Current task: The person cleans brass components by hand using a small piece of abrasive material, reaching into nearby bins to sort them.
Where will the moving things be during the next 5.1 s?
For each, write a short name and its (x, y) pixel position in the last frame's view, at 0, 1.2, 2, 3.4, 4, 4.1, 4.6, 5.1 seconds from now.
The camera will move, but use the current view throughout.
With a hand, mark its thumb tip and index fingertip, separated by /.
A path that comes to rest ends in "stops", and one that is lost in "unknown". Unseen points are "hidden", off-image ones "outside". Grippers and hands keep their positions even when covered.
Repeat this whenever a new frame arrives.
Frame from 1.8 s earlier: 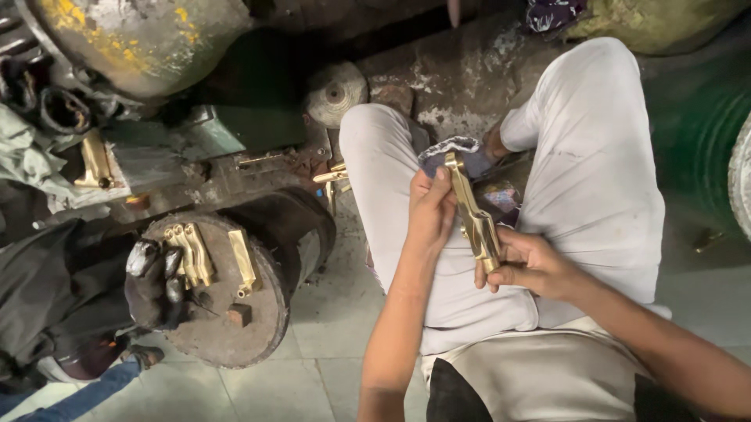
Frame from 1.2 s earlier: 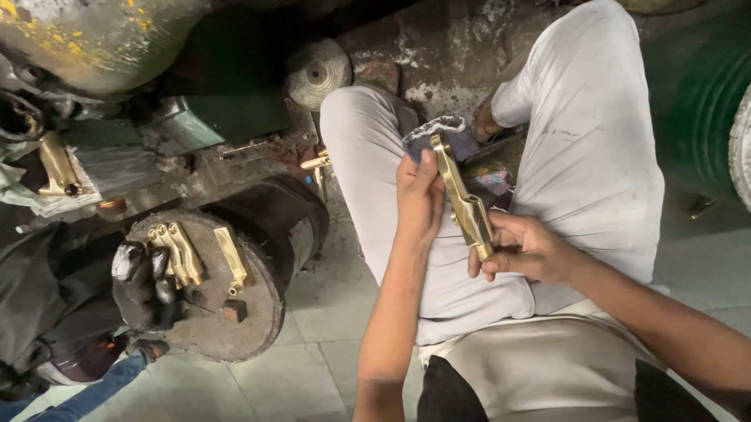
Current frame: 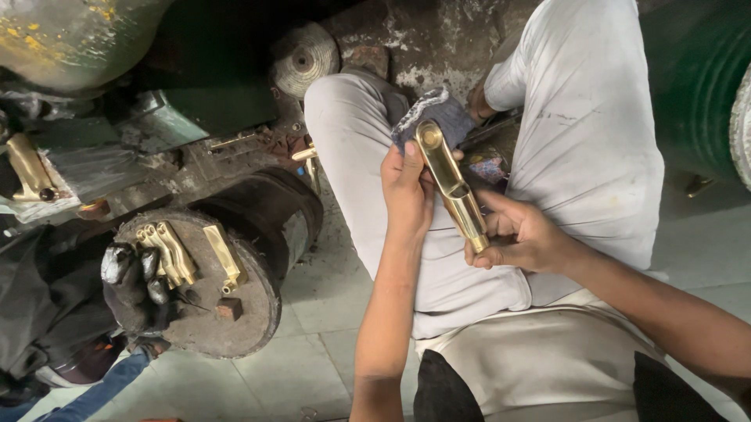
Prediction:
brass handle with threaded end: (452, 188) (451, 188) (450, 198) (500, 208) (424, 35) (412, 16) (407, 9) (406, 6)
small blue-grey cloth: (434, 118) (439, 120) (414, 136) (396, 219) (358, 67) (349, 45) (347, 34) (344, 32)
left hand: (410, 141)/(432, 139) (416, 147)/(438, 143) (406, 155)/(417, 140) (410, 222)/(399, 207) (372, 78)/(361, 69) (368, 44)/(357, 39) (364, 32)/(354, 33) (361, 28)/(350, 27)
right hand: (479, 265)/(459, 215) (482, 263)/(464, 231) (492, 245)/(447, 222) (564, 213)/(552, 169) (476, 4)/(460, 8) outside/(444, 2) outside outside

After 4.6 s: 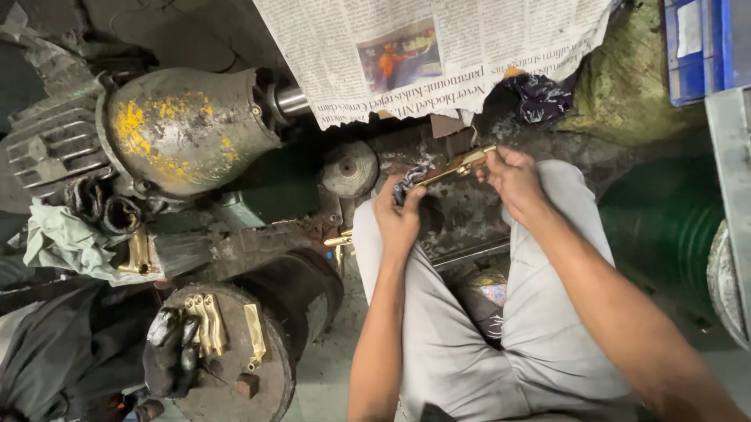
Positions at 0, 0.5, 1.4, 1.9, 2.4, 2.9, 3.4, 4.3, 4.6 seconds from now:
brass handle with threaded end: (454, 168) (454, 164) (448, 167) (527, 312) (535, 361) (529, 342) (493, 209) (479, 165) (479, 165)
small blue-grey cloth: (407, 184) (405, 181) (401, 180) (476, 363) (495, 330) (481, 299) (465, 200) (460, 161) (460, 160)
left hand: (421, 185)/(413, 184) (419, 181)/(409, 177) (417, 177)/(410, 179) (460, 376)/(466, 359) (473, 349)/(496, 333) (464, 321)/(477, 317) (460, 196)/(471, 199) (460, 158)/(466, 158) (460, 159)/(467, 159)
right hand: (489, 152)/(477, 156) (485, 151)/(475, 156) (484, 150)/(475, 155) (533, 344)/(506, 318) (546, 401)/(532, 363) (553, 394)/(551, 354) (498, 235)/(503, 217) (465, 170)/(469, 167) (465, 170)/(469, 168)

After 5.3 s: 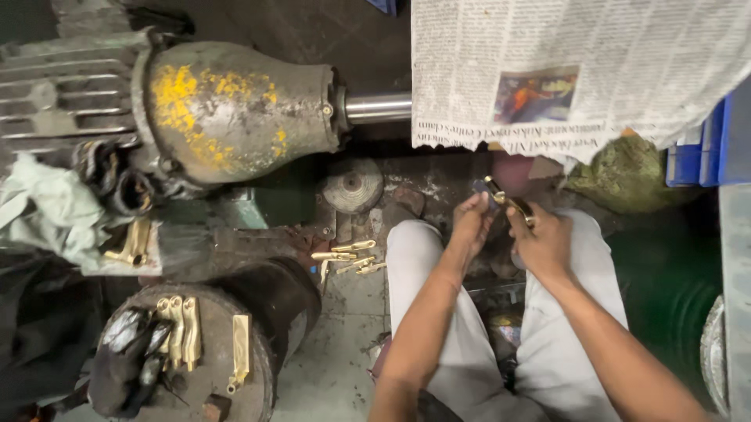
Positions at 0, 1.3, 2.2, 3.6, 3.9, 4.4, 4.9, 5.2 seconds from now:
brass handle with threaded end: (506, 199) outside (535, 258) (512, 204) (533, 356) outside outside outside
small blue-grey cloth: (482, 191) (554, 392) (499, 239) (481, 198) (474, 305) (500, 406) (492, 404) (494, 413)
left hand: (485, 194)/(493, 194) outside/(552, 377) (499, 240)/(508, 234) (483, 197)/(493, 197) (471, 319)/(470, 314) outside/(504, 398) outside/(491, 387) outside/(490, 397)
right hand: (509, 211)/(510, 209) outside (551, 290)/(552, 288) (515, 220)/(519, 233) (555, 405)/(562, 363) outside outside outside

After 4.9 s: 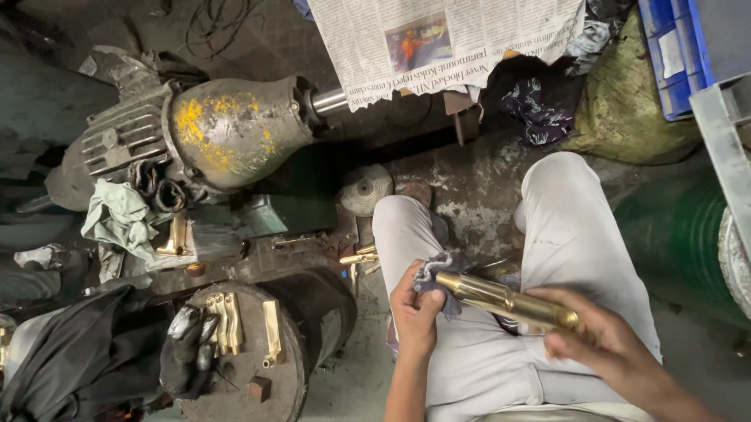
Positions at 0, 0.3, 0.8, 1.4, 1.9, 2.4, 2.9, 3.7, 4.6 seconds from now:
brass handle with threaded end: (508, 302) (523, 291) (490, 148) (478, 140) (481, 143) (478, 143) (525, 247) (647, 327) (529, 309)
small blue-grey cloth: (439, 277) (445, 286) (439, 160) (437, 153) (442, 158) (434, 157) (439, 243) (529, 307) (458, 275)
left hand: (440, 291)/(441, 268) (453, 302)/(442, 277) (448, 164)/(443, 163) (443, 156)/(440, 152) (445, 154)/(442, 155) (440, 157)/(438, 154) (449, 257)/(441, 242) (529, 317)/(527, 301) (464, 286)/(467, 272)
right hand: (552, 329)/(532, 300) (559, 303)/(564, 277) (516, 143)/(519, 132) (506, 133)/(508, 128) (508, 130)/(510, 127) (502, 129)/(505, 128) (561, 263)/(564, 235) (645, 318)/(632, 284) (609, 331)/(608, 312)

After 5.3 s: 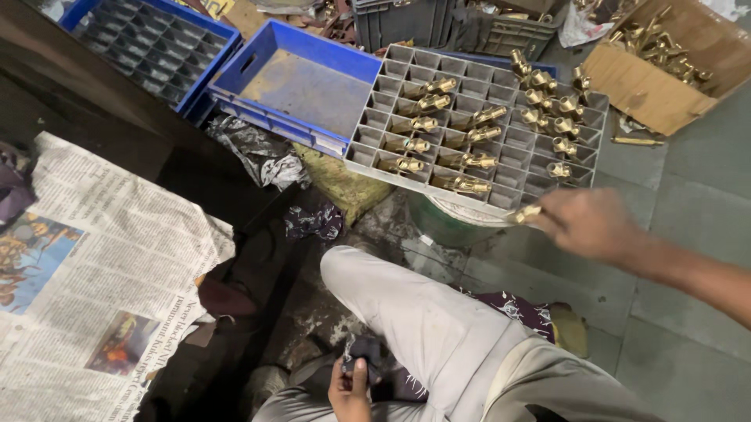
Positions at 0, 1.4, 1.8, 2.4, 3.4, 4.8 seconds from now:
curved brass handle: hidden hidden hidden (376, 409) (413, 421) outside
small blue-grey cloth: (363, 355) outside (341, 404) outside outside outside
left hand: (362, 360)/(360, 350) outside outside/(336, 406) outside outside outside

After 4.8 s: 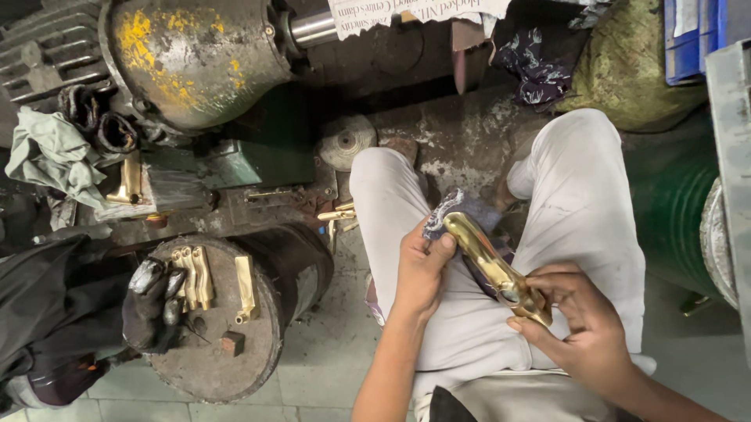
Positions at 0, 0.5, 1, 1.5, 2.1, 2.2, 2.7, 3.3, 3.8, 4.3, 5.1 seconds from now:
curved brass handle: (495, 268) (520, 258) hidden hidden (583, 205) (584, 210) (563, 212) (506, 264) (507, 277) (516, 276) (505, 232)
small blue-grey cloth: (460, 219) (420, 229) (229, 340) (234, 327) (466, 128) (459, 112) (260, 264) (235, 383) (450, 219) (487, 213) (467, 180)
small brown polishing compound block: (232, 342) (232, 342) (232, 342) (230, 321) (483, 123) (481, 107) (269, 252) (256, 360) stops
left hand: (451, 235)/(461, 222) (408, 243)/(414, 232) (237, 336)/(226, 345) (254, 314)/(238, 315) (496, 133)/(474, 123) (491, 122)/(469, 112) (283, 262)/(276, 263) (236, 362)/(242, 373) (411, 235)/(433, 229) (472, 227)/(479, 199) (456, 186)/(456, 172)
right hand: (515, 325)/(527, 282) (550, 295)/(527, 267) unknown

